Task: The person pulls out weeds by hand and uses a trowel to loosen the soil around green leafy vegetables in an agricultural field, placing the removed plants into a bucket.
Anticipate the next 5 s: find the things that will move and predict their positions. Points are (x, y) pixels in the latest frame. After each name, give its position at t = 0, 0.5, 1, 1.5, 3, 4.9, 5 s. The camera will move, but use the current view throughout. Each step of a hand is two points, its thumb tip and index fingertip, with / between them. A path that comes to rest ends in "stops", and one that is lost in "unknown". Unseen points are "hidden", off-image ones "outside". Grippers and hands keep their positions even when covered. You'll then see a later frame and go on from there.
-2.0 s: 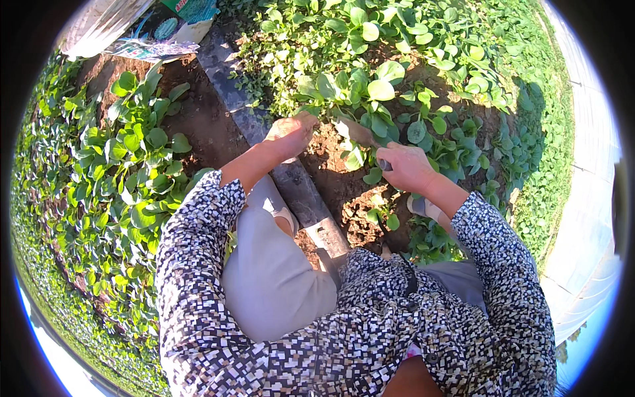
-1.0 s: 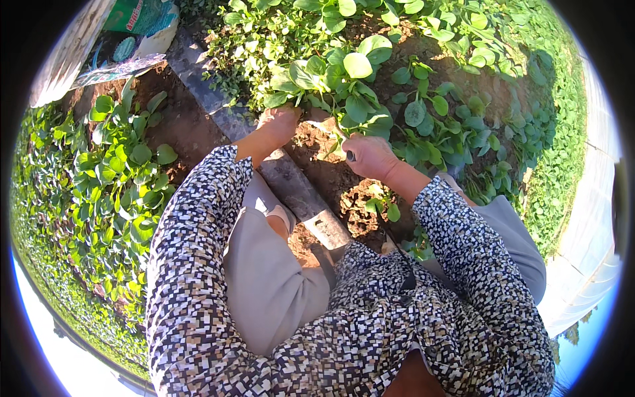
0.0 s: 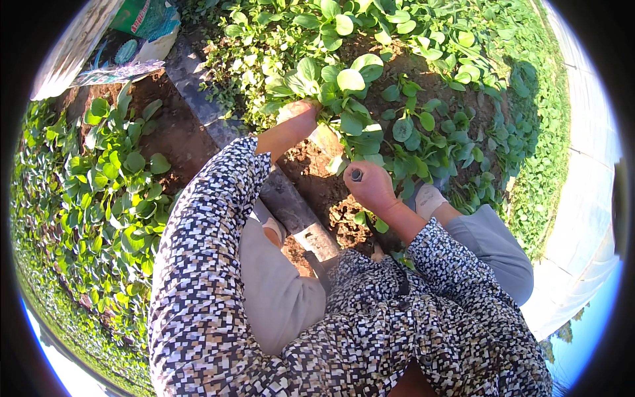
metal hand trowel: (332, 147) (320, 137) (329, 132) (325, 147) (303, 156) (310, 141) (310, 142)
bunch of small-leaved weeds: (254, 105) (254, 105) (254, 105) (254, 105) (248, 97) (226, 87) (228, 88)
left hand: (310, 115)/(311, 110) (276, 155)/(278, 148) (266, 150)/(271, 142) (271, 153)/(277, 134) (262, 127)/(260, 110) (227, 103)/(225, 99) (234, 106)/(230, 102)
right hand: (349, 175)/(352, 175) (339, 164)/(340, 163) (356, 168)/(357, 165) (352, 169)/(352, 169) (314, 169)/(308, 161) (336, 173)/(337, 170) (334, 173)/(336, 169)

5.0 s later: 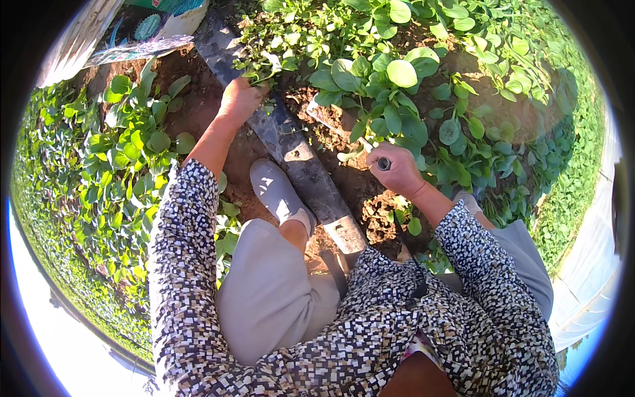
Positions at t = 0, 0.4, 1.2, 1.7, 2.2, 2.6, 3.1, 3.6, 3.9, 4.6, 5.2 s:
metal hand trowel: (344, 129) (331, 118) (371, 145) (351, 132) (328, 107) (320, 111) (300, 95) (346, 115) (338, 115) (331, 91) (322, 94)
bunch of small-leaved weeds: (258, 68) (271, 69) (303, 116) (296, 115) (260, 74) (258, 46) (253, 36) (270, 68) (252, 46) (255, 36) (267, 19)
left hand: (264, 86)/(259, 81) (282, 93)/(276, 84) (299, 129)/(297, 114) (290, 131)/(288, 117) (273, 90)/(250, 74) (283, 70)/(256, 52) (271, 58)/(256, 52) (273, 73)/(271, 72) (281, 63)/(270, 52) (277, 49)/(266, 55) (293, 41)/(278, 46)
right hand: (368, 164)/(370, 160) (334, 131)/(335, 129) (395, 167)/(394, 166) (381, 164)/(381, 163) (335, 119)/(337, 120) (319, 121)/(319, 118) (310, 112)/(309, 108) (352, 137)/(355, 134) (345, 126)/(346, 125) (326, 99)/(327, 100) (326, 103)/(326, 96)

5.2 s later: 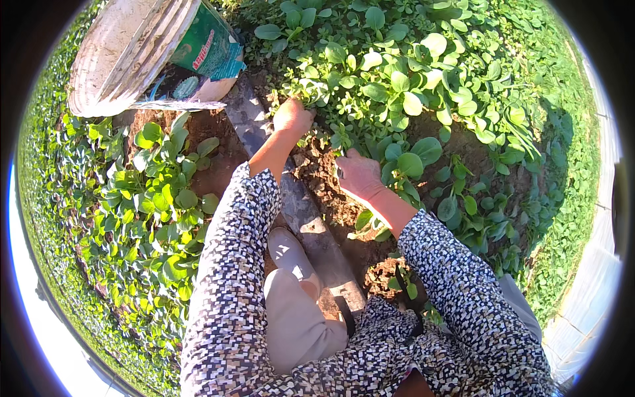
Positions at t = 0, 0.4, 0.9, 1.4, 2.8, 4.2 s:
metal hand trowel: (338, 169) (324, 160) (335, 175) (330, 153) (344, 181) (359, 189)
bunch of small-leaved weeds: (295, 89) (278, 106) (276, 104) (257, 115) hidden hidden
left hand: (316, 114)/(301, 116) (297, 117)/(284, 117) (285, 114)/(274, 117) (261, 115)/(267, 112) (278, 119)/(276, 118) (324, 144)/(326, 140)
right hand: (342, 178)/(342, 171) (323, 174)/(325, 172) (331, 189)/(332, 186) (337, 189)/(338, 186) (362, 216)/(361, 214) (389, 232)/(388, 229)

